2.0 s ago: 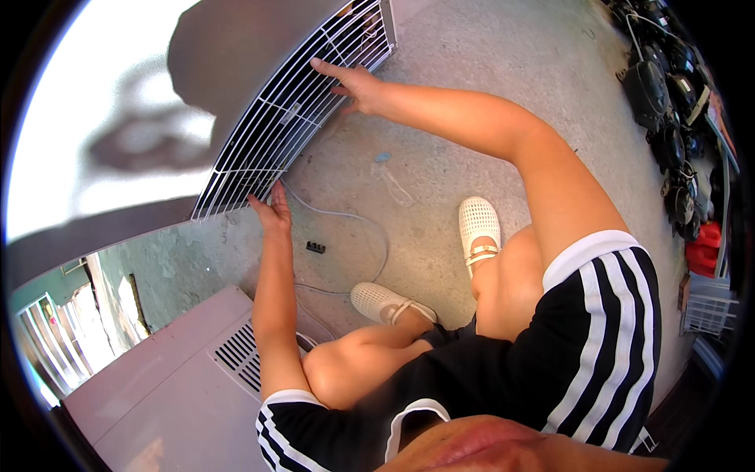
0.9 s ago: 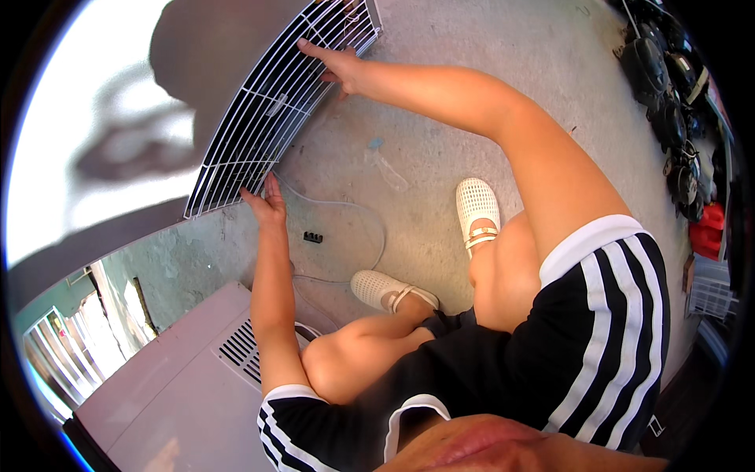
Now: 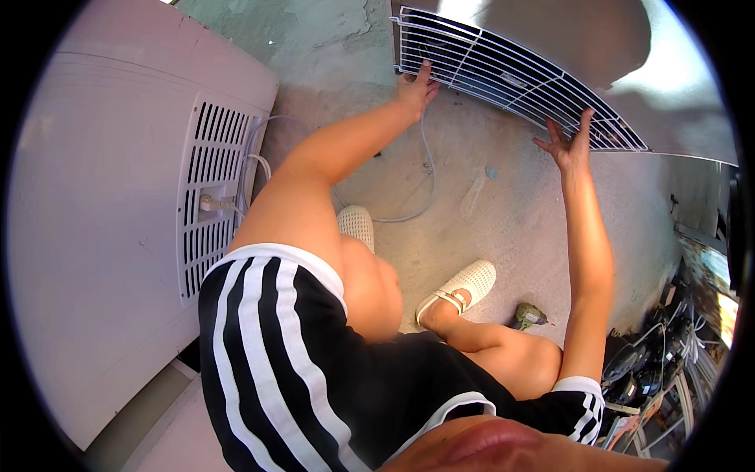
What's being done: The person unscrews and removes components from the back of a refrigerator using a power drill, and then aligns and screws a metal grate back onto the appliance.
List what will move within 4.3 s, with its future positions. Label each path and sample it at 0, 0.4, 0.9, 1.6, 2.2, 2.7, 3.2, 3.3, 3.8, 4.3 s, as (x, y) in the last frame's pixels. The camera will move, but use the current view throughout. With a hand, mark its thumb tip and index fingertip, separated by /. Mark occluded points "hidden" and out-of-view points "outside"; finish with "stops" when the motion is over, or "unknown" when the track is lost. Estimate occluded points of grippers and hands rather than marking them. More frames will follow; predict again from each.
white wire grate: (519, 80) (515, 79) (513, 79) (514, 80) (517, 80) (511, 85) (491, 71) (506, 78) (515, 92) (525, 97)
gray power cord: (433, 183) (433, 183) (433, 183) (433, 183) (433, 183) (433, 183) (433, 183) (433, 183) (432, 182) (333, 149)
left hand: (427, 60)/(421, 73) (434, 61)/(423, 70) (436, 61)/(429, 68) (436, 64)/(437, 71) (434, 63)/(426, 73) (418, 63)/(389, 71) (394, 57)/(388, 60) (393, 63)/(386, 65) (419, 112)/(414, 115) (363, 112)/(363, 115)
right hand: (591, 109)/(569, 120) (594, 110)/(574, 122) (595, 110)/(575, 120) (596, 110)/(576, 121) (594, 110)/(573, 121) (586, 108)/(568, 112) (577, 100)/(556, 102) (576, 101)/(554, 104) (583, 113)/(564, 118) (585, 114)/(566, 125)

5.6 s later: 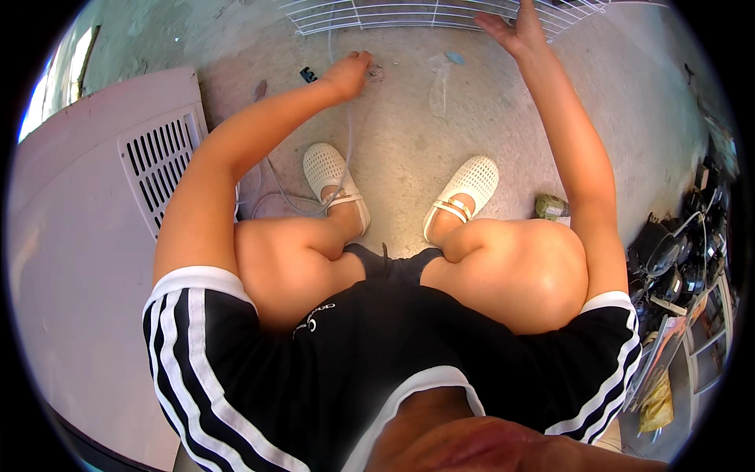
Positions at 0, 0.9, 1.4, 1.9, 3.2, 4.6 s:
white wire grate: (431, 12) outside stops
green cordless drill: (550, 209) (550, 209) (547, 211) (548, 211) (536, 120) (516, 126)
left hand: (364, 79)/(366, 65) (378, 75)/(383, 59) (374, 64)/(373, 58) (393, 71)/(390, 64) (408, 13)/(424, 7) (406, 14)/(430, 21)
right hand: outside/(513, 1) (583, 206)/(589, 213) (525, 222)/(551, 225) (531, 223)/(552, 228) (501, 134)/(505, 125) (481, 140)/(484, 123)

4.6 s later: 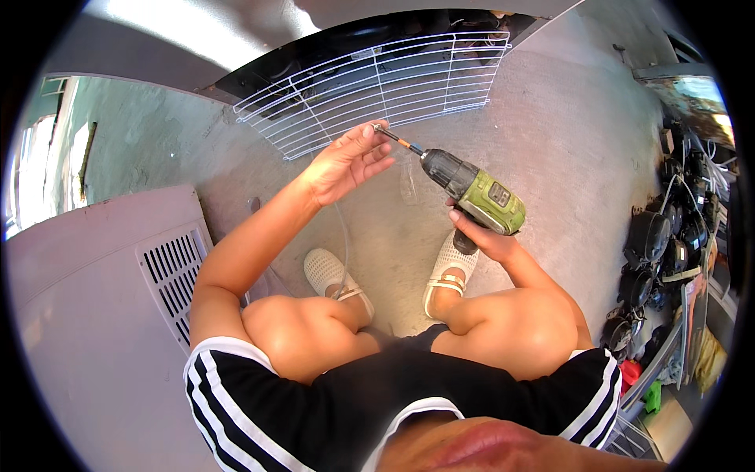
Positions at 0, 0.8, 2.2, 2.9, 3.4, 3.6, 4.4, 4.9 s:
white wire grate: (375, 87) (381, 82) (386, 77) (373, 87) stops
green cordless drill: (478, 195) (537, 163) (542, 149) (538, 166) (535, 175) (533, 171) (529, 178) (499, 183)
small metal screw: (376, 126) (509, 58) hidden hidden hidden hidden hidden (447, 99)
left hand: (367, 125)/(388, 125) (357, 74)/(370, 95) (351, 68)/(362, 84) (481, 118)/(473, 112) (487, 83)/(479, 74) (482, 79)/(476, 74) (480, 114)/(481, 114) (440, 95)/(447, 99)
right hand: (452, 216)/(451, 201) (511, 162)/(513, 153) (520, 146)/(522, 140) (517, 164)/(522, 160) (514, 173)/(518, 169) (513, 171)/(517, 167) (507, 178)/(511, 173) (475, 191)/(477, 182)

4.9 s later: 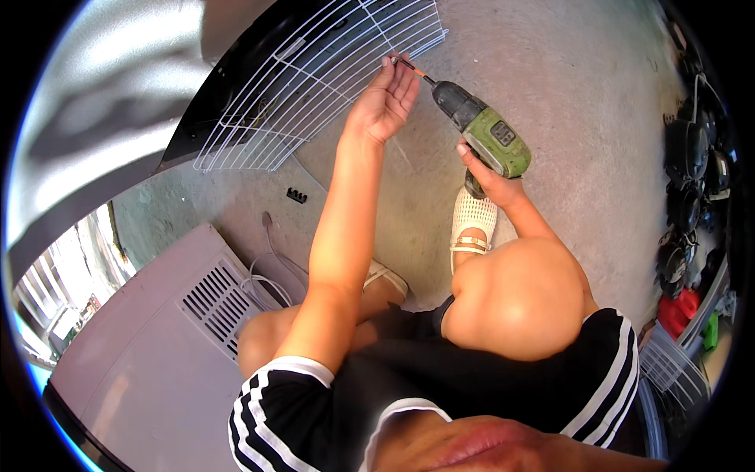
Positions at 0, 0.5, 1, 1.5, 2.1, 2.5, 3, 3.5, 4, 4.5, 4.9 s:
white wire grate: (324, 80) (324, 80) (324, 80) (319, 72) (326, 70) (327, 70) (330, 70) (328, 48) stops
green cordless drill: (486, 133) (480, 137) (485, 140) (509, 116) (512, 65) (512, 60) (511, 54) (531, 43) (528, 40) stops
small metal screw: (394, 58) (378, 66) (389, 61) (429, 20) outside outside outside outside stops
left hand: (383, 57)/(395, 57) (368, 65)/(382, 63) (380, 60)/(399, 60) (297, 77)/(321, 88) (291, 79)/(315, 86) (294, 79)/(319, 85) (295, 81)/(320, 88) (283, 63)/(314, 73) (281, 61)/(311, 67) (281, 59)/(312, 66) (280, 55)/(308, 59)
right hand: (460, 151)/(462, 137) (451, 158)/(453, 146) (458, 155)/(459, 141) (475, 125)/(479, 115) (483, 77)/(486, 67) unknown

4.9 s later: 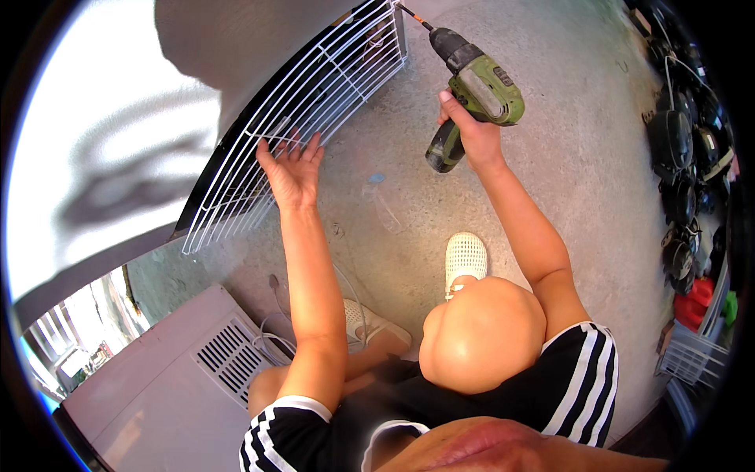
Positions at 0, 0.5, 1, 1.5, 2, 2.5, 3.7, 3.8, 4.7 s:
white wire grate: (295, 125) (288, 122) (222, 221) (286, 140) (286, 140) (286, 140) (286, 140) (286, 140) (247, 179)
green cordless drill: (479, 83) (485, 88) (491, 138) (463, 160) (461, 169) (437, 188) (437, 200) (428, 204) (302, 270)
small metal screw: hidden hidden hidden hidden hidden (337, 161) (344, 172) (330, 172) (219, 232)
left hand: (259, 139)/(287, 135) (258, 136)/(285, 133) (271, 167)/(282, 143) (333, 228)/(330, 220) (334, 214)/(327, 212) (329, 165)/(336, 159) (334, 165)/(349, 170) (320, 166)/(340, 169) (221, 230)/(224, 215)
right hand: (443, 96)/(447, 93) (451, 96)/(452, 92) (456, 155)/(457, 147) (437, 181)/(438, 173) (437, 193)/(439, 184) (419, 215)/(420, 204) (418, 228)/(420, 218) (409, 232)/(408, 220) (332, 297)/(296, 256)

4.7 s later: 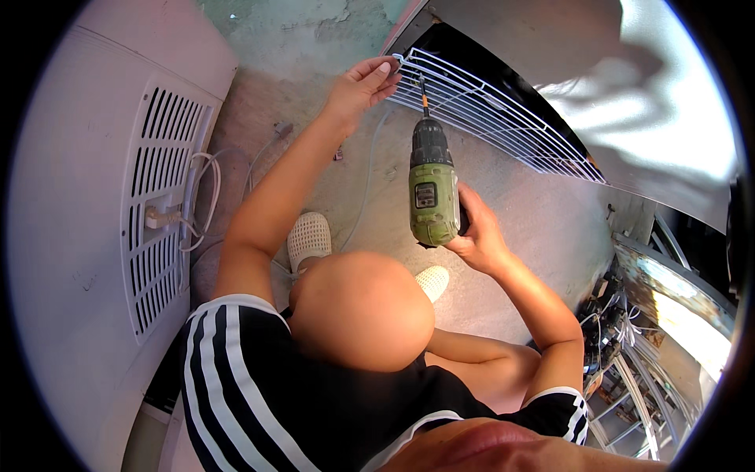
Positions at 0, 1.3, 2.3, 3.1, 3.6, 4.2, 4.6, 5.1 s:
white wire grate: (498, 116) (490, 96) (497, 95) stops
green cordless drill: (433, 191) (367, 142) (366, 142) (363, 137) (363, 135) (365, 132) (361, 129) (361, 199)
small metal screw: (421, 77) (415, 36) (412, 35) (411, 29) (412, 32) (413, 30) hidden hidden
left hand: (387, 65)/(393, 60) (405, 43)/(409, 38) (404, 41)/(407, 36) (350, 69)/(366, 62) (385, 166)/(353, 111) (384, 161)/(351, 110) (381, 160)/(351, 111) (316, 136)/(339, 154)
right hand: (433, 235)/(444, 180) (377, 181)/(398, 132) (374, 181)/(397, 131) (367, 175)/(396, 129) (359, 171)/(388, 130) (362, 167)/(389, 128) (364, 167)/(391, 125) (378, 223)/(382, 187)

